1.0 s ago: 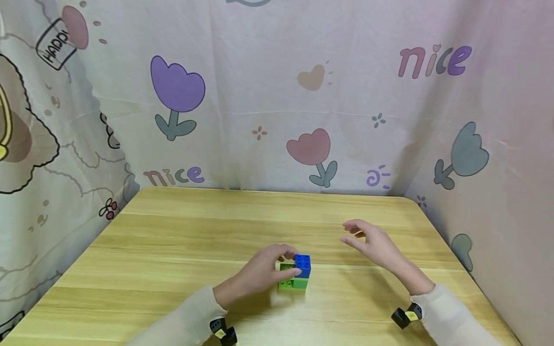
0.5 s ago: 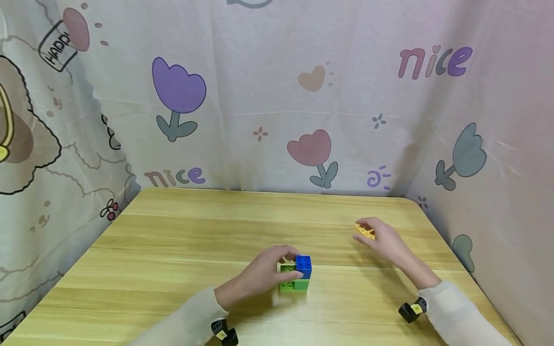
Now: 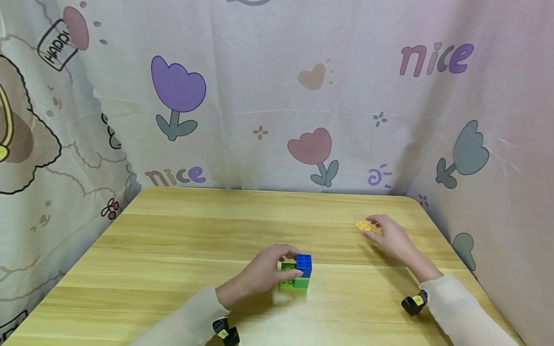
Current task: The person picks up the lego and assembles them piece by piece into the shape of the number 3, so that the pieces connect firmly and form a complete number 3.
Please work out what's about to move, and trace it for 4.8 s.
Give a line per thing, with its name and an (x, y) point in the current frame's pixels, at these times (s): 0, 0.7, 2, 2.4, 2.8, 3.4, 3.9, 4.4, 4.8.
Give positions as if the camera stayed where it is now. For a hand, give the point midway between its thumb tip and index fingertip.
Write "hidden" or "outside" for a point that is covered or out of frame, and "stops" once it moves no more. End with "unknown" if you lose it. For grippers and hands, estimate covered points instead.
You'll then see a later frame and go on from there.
yellow lego plate: (369, 228) (368, 229) (362, 230) (356, 229) (351, 229) (338, 234) (328, 240) (320, 248) (313, 255)
right hand: (362, 227) (364, 230) (363, 233) (356, 231) (351, 232) (337, 239) (326, 246) (318, 253) (311, 260)

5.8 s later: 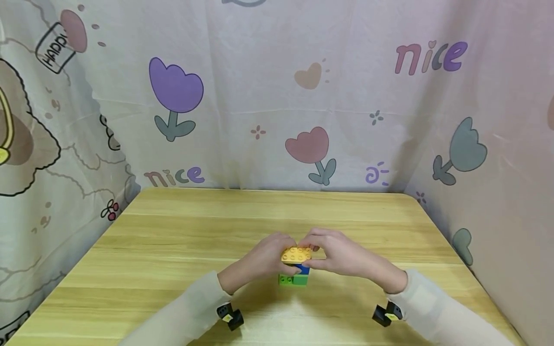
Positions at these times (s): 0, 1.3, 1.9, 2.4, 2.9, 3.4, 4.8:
left hand: (294, 267) (293, 269) (291, 267) (287, 262) (284, 261) (281, 266) (277, 273)
right hand: (295, 259) (295, 265) (295, 267) (294, 265) (293, 263) (298, 265) (298, 273)

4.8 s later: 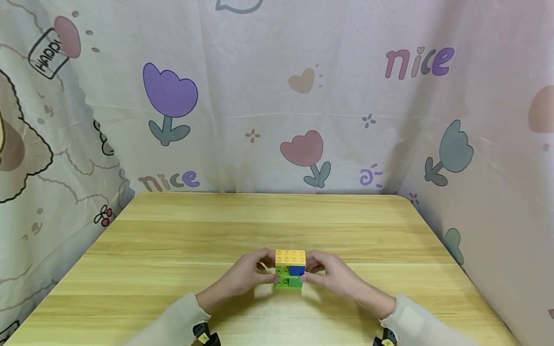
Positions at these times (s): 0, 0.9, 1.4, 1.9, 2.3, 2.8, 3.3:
yellow lego plate: (290, 258) (289, 241) (291, 236) stops
green and blue lego assembly: (292, 276) (293, 266) (294, 262) (293, 259) (293, 257) stops
left hand: (274, 275) (275, 264) (277, 260) stops
right hand: (294, 274) (296, 262) (297, 257) (296, 253) (296, 248) (295, 244) (294, 243)

